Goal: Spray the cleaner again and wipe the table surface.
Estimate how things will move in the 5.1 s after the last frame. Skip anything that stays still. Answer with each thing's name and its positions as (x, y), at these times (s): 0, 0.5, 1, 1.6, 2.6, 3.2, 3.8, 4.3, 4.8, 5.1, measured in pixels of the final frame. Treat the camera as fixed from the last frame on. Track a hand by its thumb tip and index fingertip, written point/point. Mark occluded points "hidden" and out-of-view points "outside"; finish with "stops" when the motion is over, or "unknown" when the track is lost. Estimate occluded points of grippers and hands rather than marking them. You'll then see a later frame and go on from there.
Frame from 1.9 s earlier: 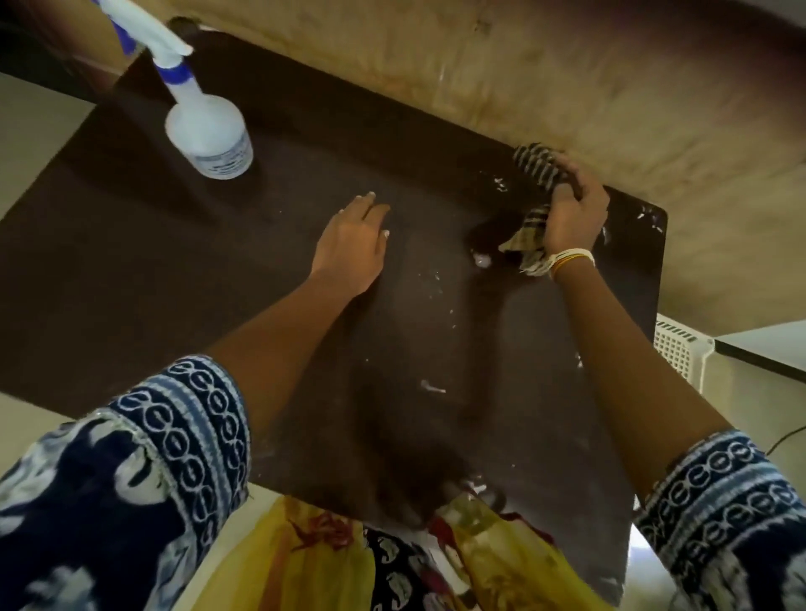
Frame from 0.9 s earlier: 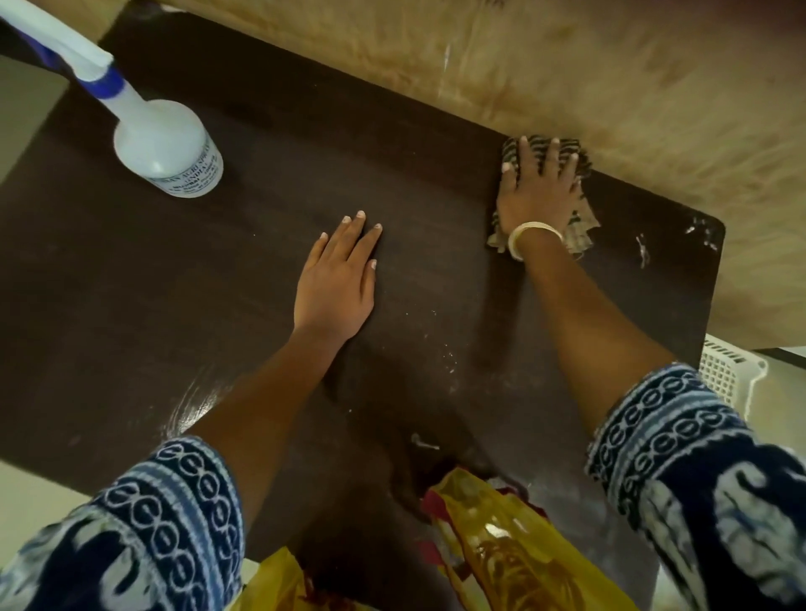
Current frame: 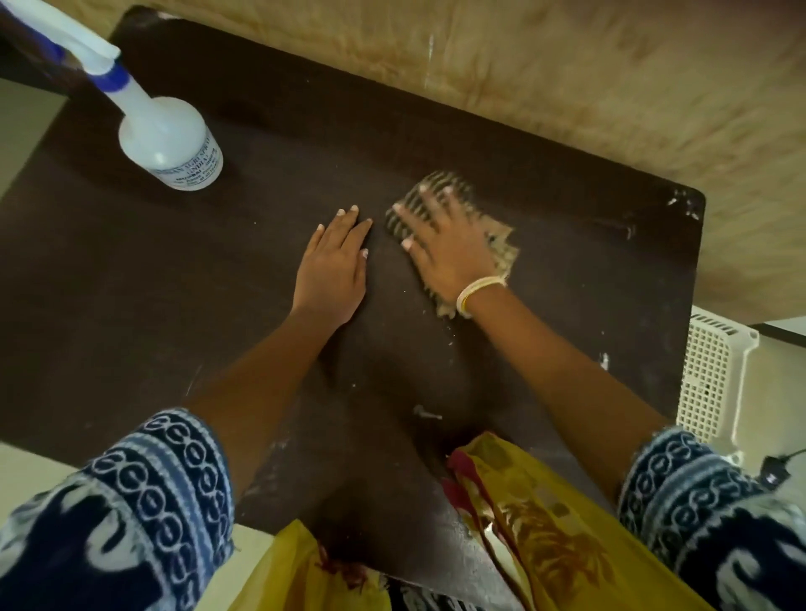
striped brown cleaning cloth: (450, 237) (495, 238) (521, 260) (375, 423) (515, 489) (498, 545) (430, 534) (600, 488) (572, 426) (648, 292)
left hand: (358, 255)/(359, 225) (291, 334)/(291, 303) (286, 336)/(290, 305) (265, 407)/(274, 371) (253, 489)/(269, 436) (305, 518)/(317, 470) (303, 534)/(314, 491) (422, 499)/(427, 454) (492, 381)/(490, 338) (498, 359)/(489, 318)
right hand: (408, 251)/(402, 218) (455, 225)/(469, 195) (488, 257)/(489, 223) (363, 433)/(335, 401) (472, 470)/(491, 431) (467, 532)/(479, 487) (409, 539)/(409, 491) (580, 464)/(596, 429) (546, 414)/(525, 377) (623, 283)/(618, 248)

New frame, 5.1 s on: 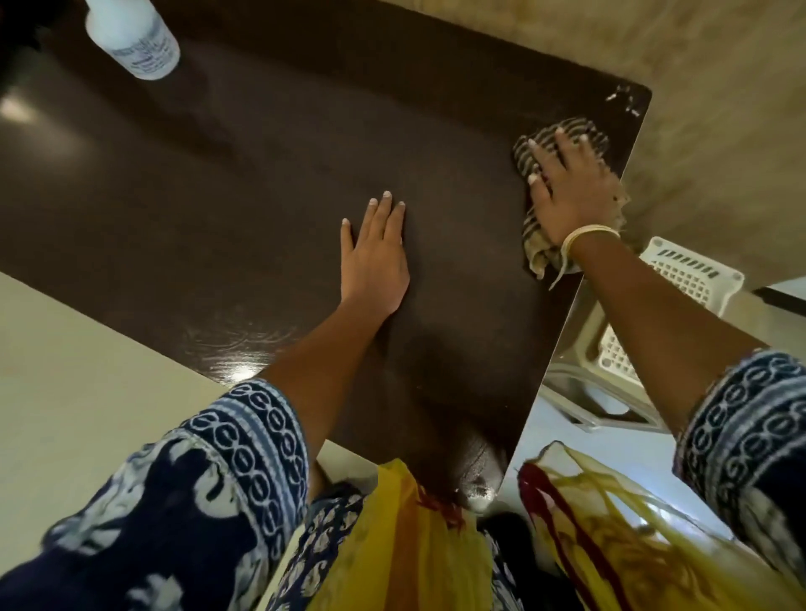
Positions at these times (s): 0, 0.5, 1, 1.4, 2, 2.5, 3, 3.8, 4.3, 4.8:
striped brown cleaning cloth: (567, 189) (569, 145) (513, 180) (593, 129) (541, 165) (517, 294) (465, 410) (490, 359) (462, 232) (319, 301)
left hand: (396, 239)/(393, 201) (412, 205)/(408, 175) (411, 206)/(414, 173) (410, 208)/(413, 173) (410, 210)/(413, 175) (365, 309)/(383, 281) (275, 356)/(292, 318) (292, 355)/(299, 304) (281, 316)/(284, 270) (266, 320)/(266, 287)
right hand: (538, 176)/(541, 143) (548, 139)/(536, 114) (481, 187)/(456, 167) (568, 107)/(588, 79) (505, 154)/(515, 121) (480, 279)/(501, 244) (442, 400)/(453, 357) (471, 346)/(492, 311) (423, 229)/(428, 190) (294, 308)/(282, 268)

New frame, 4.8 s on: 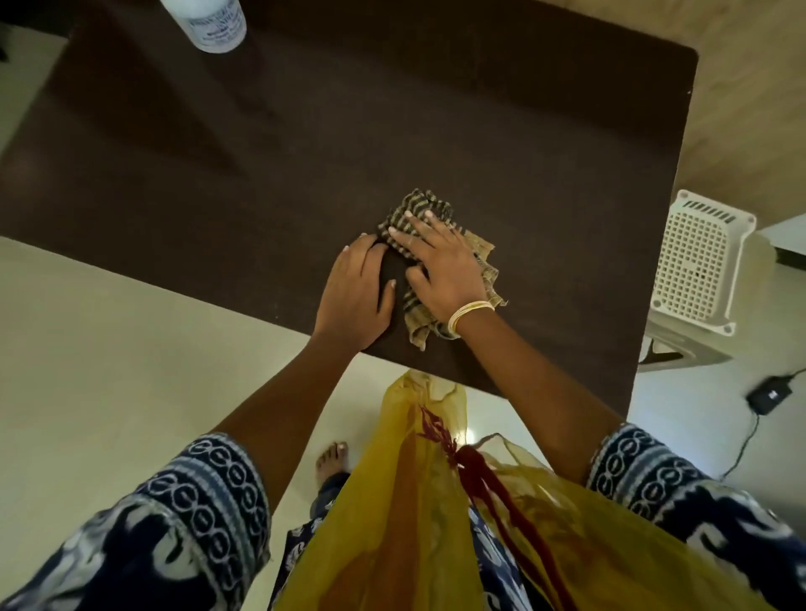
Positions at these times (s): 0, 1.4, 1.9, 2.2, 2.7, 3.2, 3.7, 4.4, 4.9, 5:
striped brown cleaning cloth: (437, 258) (580, 379) (599, 392) (564, 405) (610, 403) (627, 286) (619, 399) (620, 357) (619, 335) (624, 306)
left hand: (387, 281)/(378, 251) (501, 324)/(524, 313) (581, 324)/(595, 296) (581, 324)/(594, 297) (581, 321)/(597, 293) (580, 324)/(594, 294) (578, 326)/(595, 297) (578, 324)/(593, 296) (607, 247)/(619, 223) (611, 218)/(618, 190)
right hand: (412, 267)/(396, 230) (536, 365)/(580, 347) (644, 378)/(622, 381) (590, 410)/(583, 414) (638, 392)/(620, 395) (645, 264)/(654, 258) (616, 392)/(642, 370) (624, 347)/(651, 321) (627, 313)/(655, 292) (630, 284)/(658, 265)

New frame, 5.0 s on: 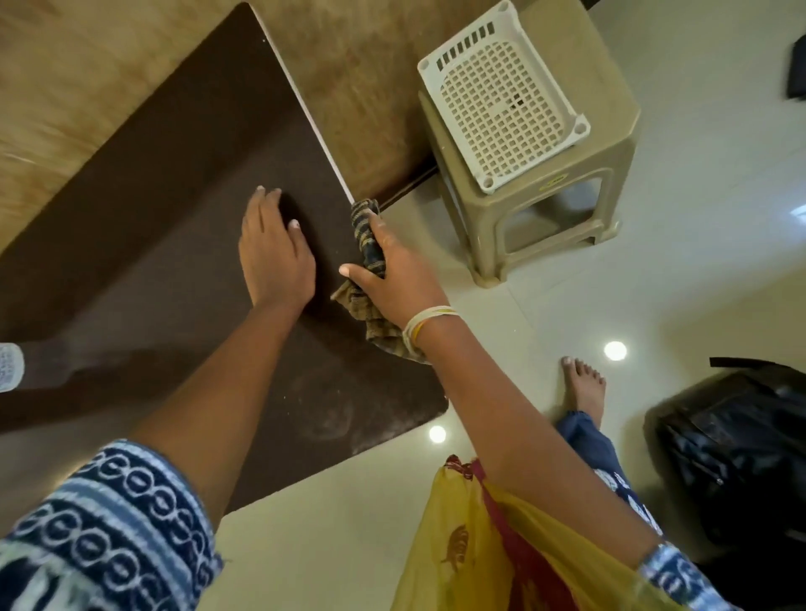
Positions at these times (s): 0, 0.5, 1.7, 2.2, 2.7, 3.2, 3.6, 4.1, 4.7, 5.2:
striped brown cleaning cloth: (373, 277) (307, 139) (270, 79) (245, 44) (253, 116) (233, 56) (286, 122) (279, 112) (325, 199) (380, 300)
left hand: (289, 223)/(276, 194) (277, 222)/(267, 190) (242, 151)/(220, 143) (242, 154)/(223, 145) (244, 168)/(224, 157) (240, 161)/(229, 154) (241, 162)/(230, 155) (246, 163)/(230, 152) (322, 263)/(277, 228) (345, 323)/(315, 273)
right hand: (339, 267)/(369, 210) (274, 123)/(304, 82) (227, 61)/(270, 19) (214, 48)/(218, 34) (249, 142)/(226, 137) (198, 31)/(223, 38) (259, 105)/(300, 83) (247, 81)/(281, 70) (295, 185)/(333, 172) (353, 286)/(393, 263)

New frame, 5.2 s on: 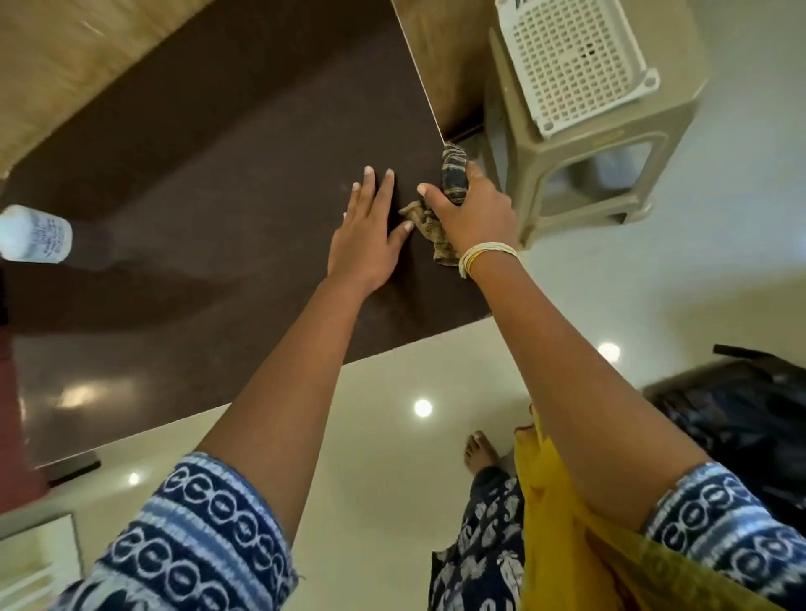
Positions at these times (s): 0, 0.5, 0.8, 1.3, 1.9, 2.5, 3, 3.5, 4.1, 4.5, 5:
striped brown cleaning cloth: (443, 204) (463, 287) (462, 313) (387, 210) outside (333, 85) (363, 256) (292, 348) (243, 319) (335, 185) (188, 345)
left hand: (407, 222)/(386, 170) (403, 277)/(395, 222) (397, 313)/(391, 256) (352, 277)/(338, 238) (317, 191)/(292, 173) (314, 201)/(298, 184) (269, 361)/(254, 331) (246, 411)/(214, 375) (214, 389)/(174, 364) (215, 388)/(176, 362) (209, 398)/(176, 367)
right hand: (425, 182)/(460, 172) (451, 264)/(491, 253) (454, 304)/(503, 294) (372, 189)/(386, 151) (306, 1)/outside (319, 126)/(304, 109) (339, 279)/(330, 250) (282, 363)/(267, 337) (248, 333)/(233, 307) (320, 200)/(329, 160) (190, 360)/(170, 339)

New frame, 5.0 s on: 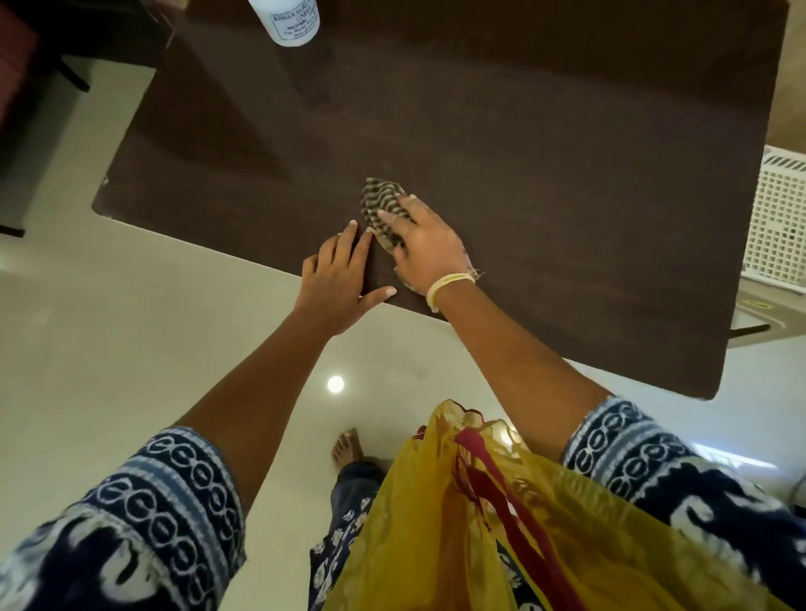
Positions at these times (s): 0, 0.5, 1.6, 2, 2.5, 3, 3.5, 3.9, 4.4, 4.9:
striped brown cleaning cloth: (401, 227) (480, 256) (356, 163) (219, 187) (186, 177) (112, 168) (152, 220) (142, 153) (125, 190) (115, 186)
left hand: (393, 287)/(360, 234) (278, 277)/(257, 226) (204, 245)/(208, 209) (165, 222)/(172, 207) (96, 211)/(110, 206) (70, 204)/(121, 213) (63, 209)/(112, 213) (89, 209)/(106, 211) (109, 214)/(113, 212) (106, 215)/(110, 213)
right hand: (395, 241)/(386, 208) (451, 273)/(473, 241) (340, 178)/(361, 152) (213, 198)/(227, 180) (165, 204)/(185, 172) (104, 182)/(107, 166) (165, 237)/(135, 220) (107, 148)/(133, 134) (88, 191)/(117, 183) (117, 202)/(110, 182)

